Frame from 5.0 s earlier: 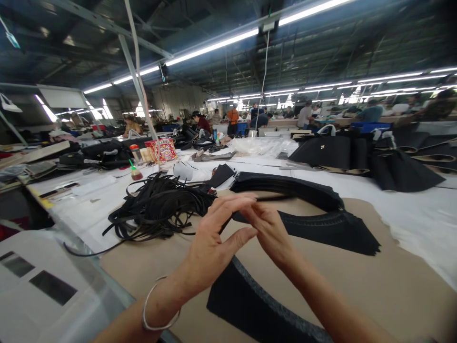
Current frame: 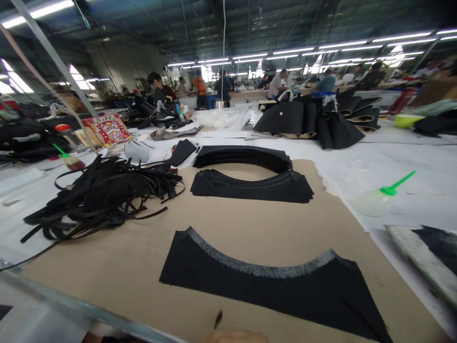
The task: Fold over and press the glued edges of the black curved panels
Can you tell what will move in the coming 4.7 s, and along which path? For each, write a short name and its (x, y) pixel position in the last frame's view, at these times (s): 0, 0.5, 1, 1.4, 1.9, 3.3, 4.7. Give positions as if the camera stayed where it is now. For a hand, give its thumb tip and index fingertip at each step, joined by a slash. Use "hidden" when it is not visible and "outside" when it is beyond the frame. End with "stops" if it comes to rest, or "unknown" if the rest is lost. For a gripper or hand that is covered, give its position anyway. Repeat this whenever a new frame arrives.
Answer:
black curved panel with glued edge: (266, 291) (266, 291) (262, 293) (261, 294) (261, 294) (260, 295) (240, 291)

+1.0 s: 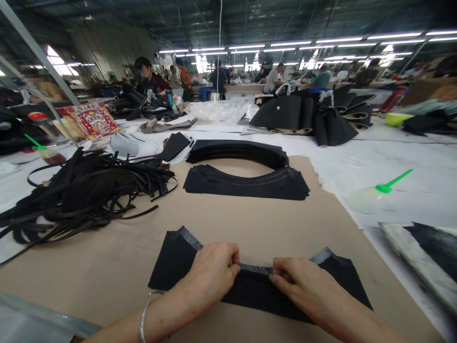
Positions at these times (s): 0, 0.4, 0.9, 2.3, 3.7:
black curved panel with glued edge: (256, 289) (255, 289) (255, 290) (254, 291) (235, 288)
left hand: (233, 264)/(237, 270) (235, 263)/(237, 270) (234, 264)/(237, 271) (232, 264)/(236, 270) (258, 293)/(273, 279)
right hand: (277, 273)/(280, 287) (275, 272)/(279, 287) (274, 271)/(279, 286) (274, 271)/(276, 283) (307, 275)/(308, 279)

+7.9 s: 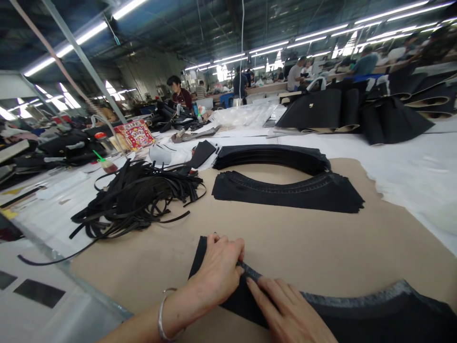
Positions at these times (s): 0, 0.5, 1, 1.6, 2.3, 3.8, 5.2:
black curved panel with glued edge: (311, 322) (292, 311) (283, 306) (274, 298) (273, 297) (272, 297) (268, 295)
left hand: (239, 268)/(242, 263) (222, 250)/(225, 244) (223, 251)/(224, 241) (213, 243)/(218, 235) (211, 246)/(226, 242) (211, 243)/(222, 244) (201, 228)/(206, 234)

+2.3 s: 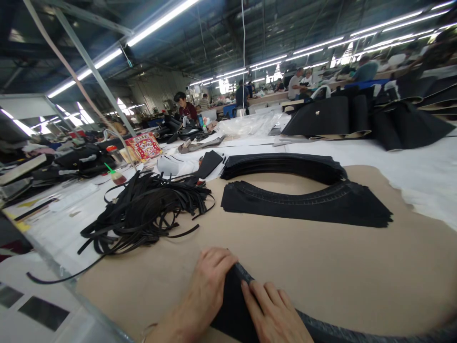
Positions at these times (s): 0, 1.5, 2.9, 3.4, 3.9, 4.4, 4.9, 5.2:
black curved panel with glued edge: (300, 332) (299, 332) (294, 328) outside outside outside outside outside
left hand: (224, 266)/(240, 262) (223, 263)/(236, 264) (211, 244)/(218, 251) (227, 271)/(243, 274) (237, 279)/(254, 287) (241, 283)/(259, 294) (242, 290)/(264, 298) (243, 301)/(273, 303)
right hand: (256, 302)/(243, 284) (244, 274)/(240, 271) (253, 290)/(234, 274) (251, 285)/(241, 281) (261, 297)/(253, 288) (269, 301)/(262, 298) (280, 312)/(270, 313) (290, 318)/(277, 321)

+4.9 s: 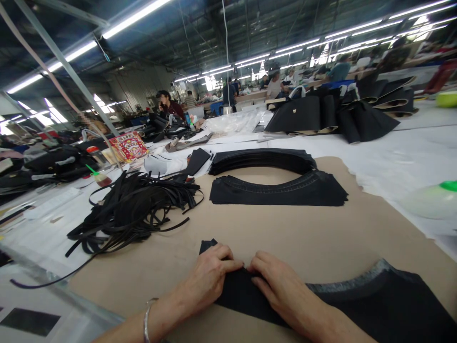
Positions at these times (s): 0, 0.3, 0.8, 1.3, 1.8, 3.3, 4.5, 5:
black curved panel with glued edge: (288, 307) (291, 308) (292, 310) (293, 311) (292, 317) (282, 326) (303, 342) outside
left hand: (228, 266)/(247, 271) (229, 274)/(254, 272) (234, 278)/(254, 276) (242, 285)/(266, 280) (263, 302)/(278, 290) (262, 292)/(280, 305) (279, 315)/(303, 310) (299, 342)/(314, 319)
right hand: (259, 279)/(251, 281) (266, 282)/(256, 286) (282, 288)/(271, 299) (296, 296)/(284, 304) (296, 304)/(283, 308) (290, 308)/(284, 308) (333, 337)/(319, 342) (339, 338)/outside

